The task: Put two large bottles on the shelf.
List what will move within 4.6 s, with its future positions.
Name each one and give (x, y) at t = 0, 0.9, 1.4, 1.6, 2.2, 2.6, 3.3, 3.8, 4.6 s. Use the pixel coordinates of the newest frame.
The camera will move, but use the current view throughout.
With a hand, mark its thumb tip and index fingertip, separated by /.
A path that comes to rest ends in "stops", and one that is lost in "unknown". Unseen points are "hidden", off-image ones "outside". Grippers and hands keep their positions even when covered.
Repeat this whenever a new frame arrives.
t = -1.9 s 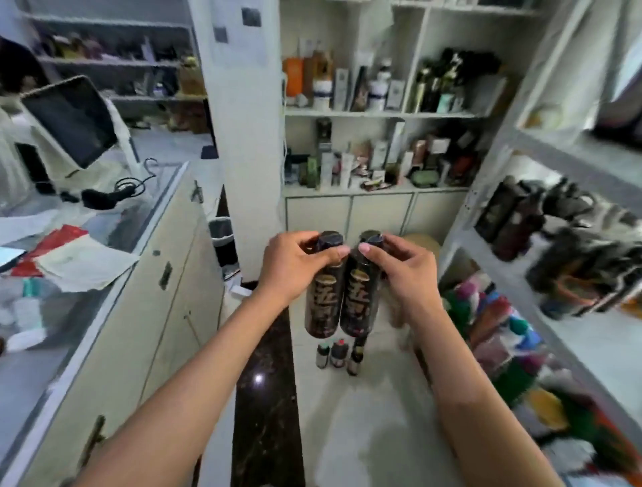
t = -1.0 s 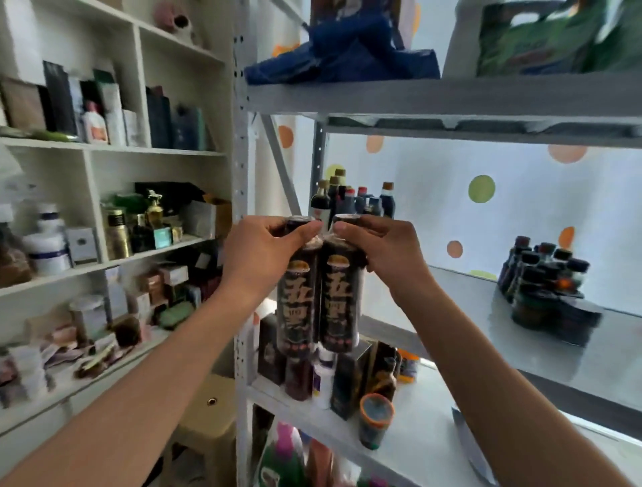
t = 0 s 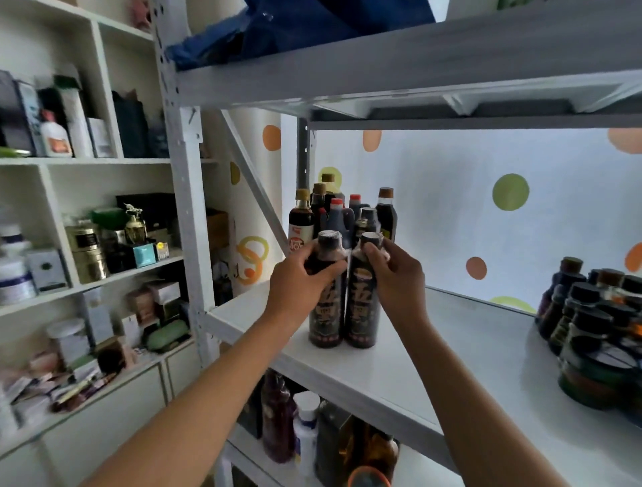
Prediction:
black bottle with gold characters: (327, 293) (322, 260) (316, 255) (312, 254) (313, 253) (317, 254) (317, 254) (317, 254) hidden
black bottle with gold characters: (363, 293) (353, 261) (358, 255) (357, 254) (358, 254) (355, 258) (355, 258) (355, 258) hidden
left hand: (348, 264)/(330, 244) (332, 290)/(311, 266) (323, 285)/(303, 261) (321, 284)/(299, 261) (317, 291)/(295, 270) (322, 322)/(313, 306) outside/(327, 443) unknown
right hand: (368, 245)/(365, 248) (345, 282)/(361, 264) (344, 277)/(362, 261) (345, 277)/(365, 260) (340, 289)/(375, 273) (342, 323)/(355, 309) (364, 481)/(359, 423) outside unknown

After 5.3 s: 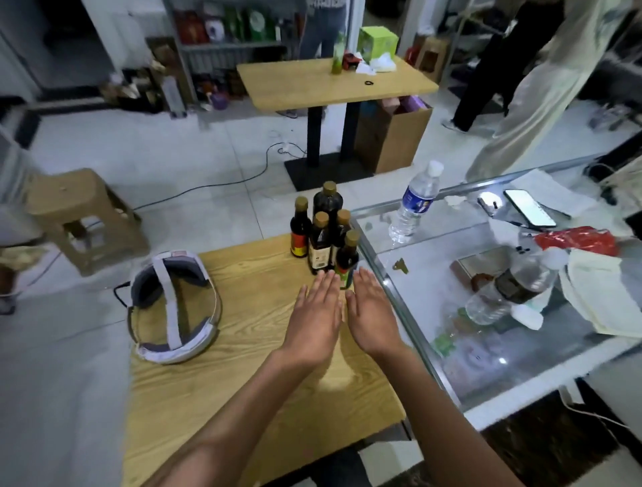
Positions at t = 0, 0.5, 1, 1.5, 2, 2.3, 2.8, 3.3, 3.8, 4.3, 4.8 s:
cream-label soy sauce bottle: (320, 246) (321, 240) (319, 251) (328, 270) (360, 356) (480, 469) hidden hidden hidden hidden hidden
green-label vinegar bottle: (347, 261) (346, 256) (346, 257) (352, 277) (399, 365) outside hidden hidden hidden hidden hidden
left hand: (341, 297)/(337, 268) (322, 231)/(312, 214) (331, 239)/(317, 232) (344, 255)/(332, 247) (402, 331)/(386, 305) (593, 472)/(552, 407) unknown
right hand: (349, 289)/(356, 267) (346, 242)/(351, 230) (342, 240)/(352, 234) (349, 258)/(351, 247) (410, 328)/(420, 322) outside unknown

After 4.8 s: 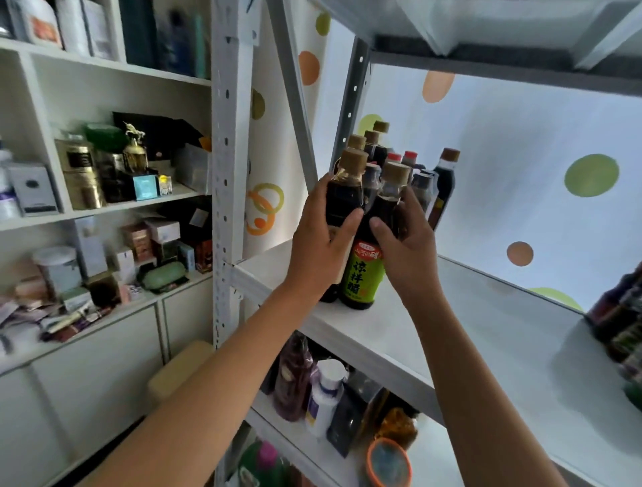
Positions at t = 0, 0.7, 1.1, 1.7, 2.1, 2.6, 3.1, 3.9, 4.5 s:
cream-label soy sauce bottle: (340, 221) (317, 206) (326, 200) (327, 196) (327, 198) (327, 198) (327, 198) hidden hidden
green-label vinegar bottle: (372, 241) (381, 227) (383, 223) (386, 221) (385, 221) (385, 221) (385, 221) hidden hidden
left hand: (359, 209)/(338, 177) (328, 242)/(305, 224) (334, 236)/(314, 220) (332, 230)/(305, 208) (329, 255)/(297, 221) (384, 361)/(366, 325) outside unknown
right hand: (374, 221)/(394, 182) (377, 250)/(409, 199) (380, 245)/(411, 201) (378, 244)/(408, 211) (385, 290)/(404, 280) (415, 371)/(411, 335) outside unknown

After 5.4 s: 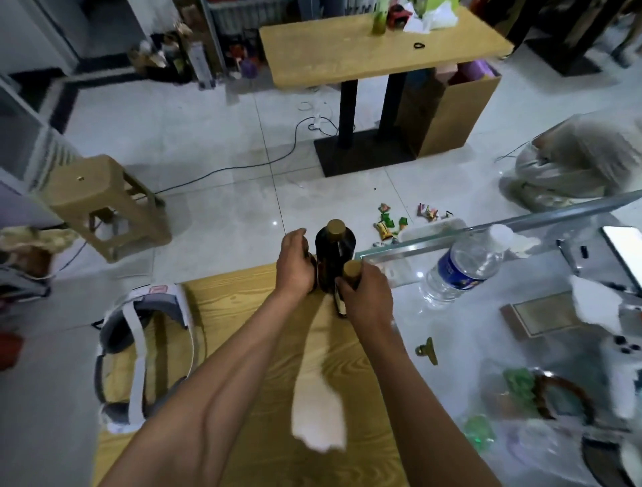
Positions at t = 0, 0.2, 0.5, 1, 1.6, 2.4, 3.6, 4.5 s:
red-and-yellow-label vinegar bottle: (311, 271) (303, 274) (291, 287) (303, 330) outside hidden hidden hidden
cream-label soy sauce bottle: (347, 289) (347, 288) (345, 292) (344, 347) outside hidden hidden hidden
left hand: (301, 257)/(301, 229) (310, 265)/(301, 247) (301, 284)/(293, 274) (306, 342)/(290, 313) outside unknown
right hand: (337, 278)/(351, 273) (335, 279)/(346, 273) (337, 284)/(347, 275) (340, 350)/(345, 322) unknown

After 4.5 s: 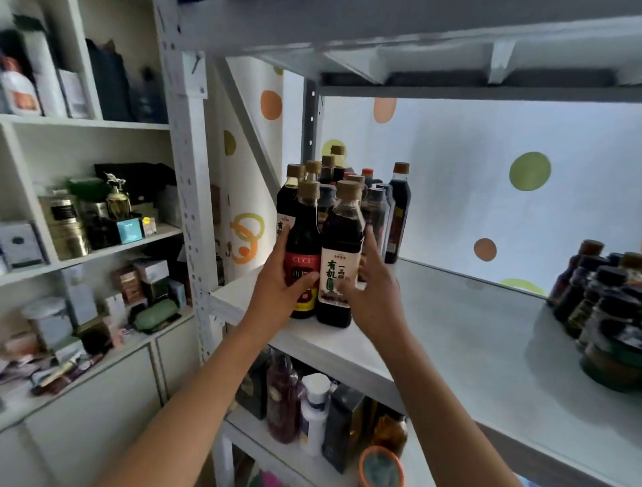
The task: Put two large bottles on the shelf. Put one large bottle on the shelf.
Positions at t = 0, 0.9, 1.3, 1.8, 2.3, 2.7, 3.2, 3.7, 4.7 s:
red-and-yellow-label vinegar bottle: (303, 253) (268, 227) (268, 226) (262, 224) (288, 230) stops
cream-label soy sauce bottle: (340, 257) (302, 233) (304, 230) (303, 230) (313, 228) stops
left hand: (319, 271)/(296, 224) (284, 254)/(267, 222) (283, 255)/(261, 221) (283, 260)/(257, 225) (290, 322)/(286, 301) (290, 478)/(263, 431) unknown
right hand: (338, 281)/(370, 222) (306, 264)/(330, 223) (304, 264)/(327, 231) (310, 270)/(318, 263) (315, 336)/(319, 316) (327, 463)/(322, 401) unknown

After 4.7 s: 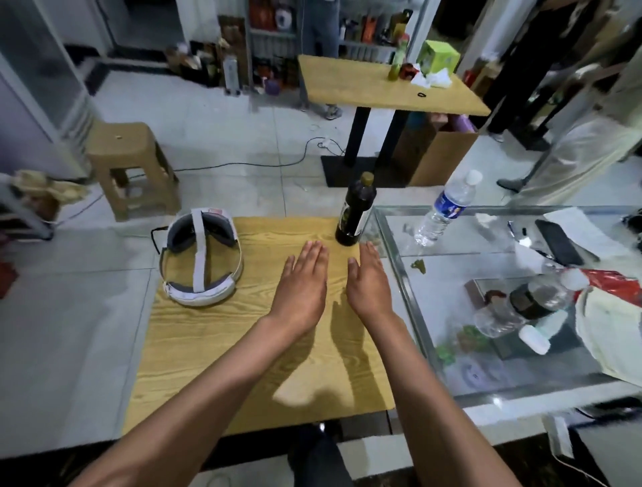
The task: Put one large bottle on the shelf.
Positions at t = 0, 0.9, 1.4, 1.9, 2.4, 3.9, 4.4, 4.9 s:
large dark bottle with gold cap: (356, 210) (352, 204) (336, 211) (331, 272) (361, 365) hidden hidden hidden
left hand: (320, 272)/(321, 239) (326, 234)/(322, 223) (327, 236)/(322, 224) (282, 294)/(281, 279) (321, 398)/(310, 352) unknown
right hand: (351, 258)/(362, 243) (344, 187)/(363, 177) (330, 201)/(345, 185) (317, 261)/(339, 242) (359, 342)/(404, 336) unknown

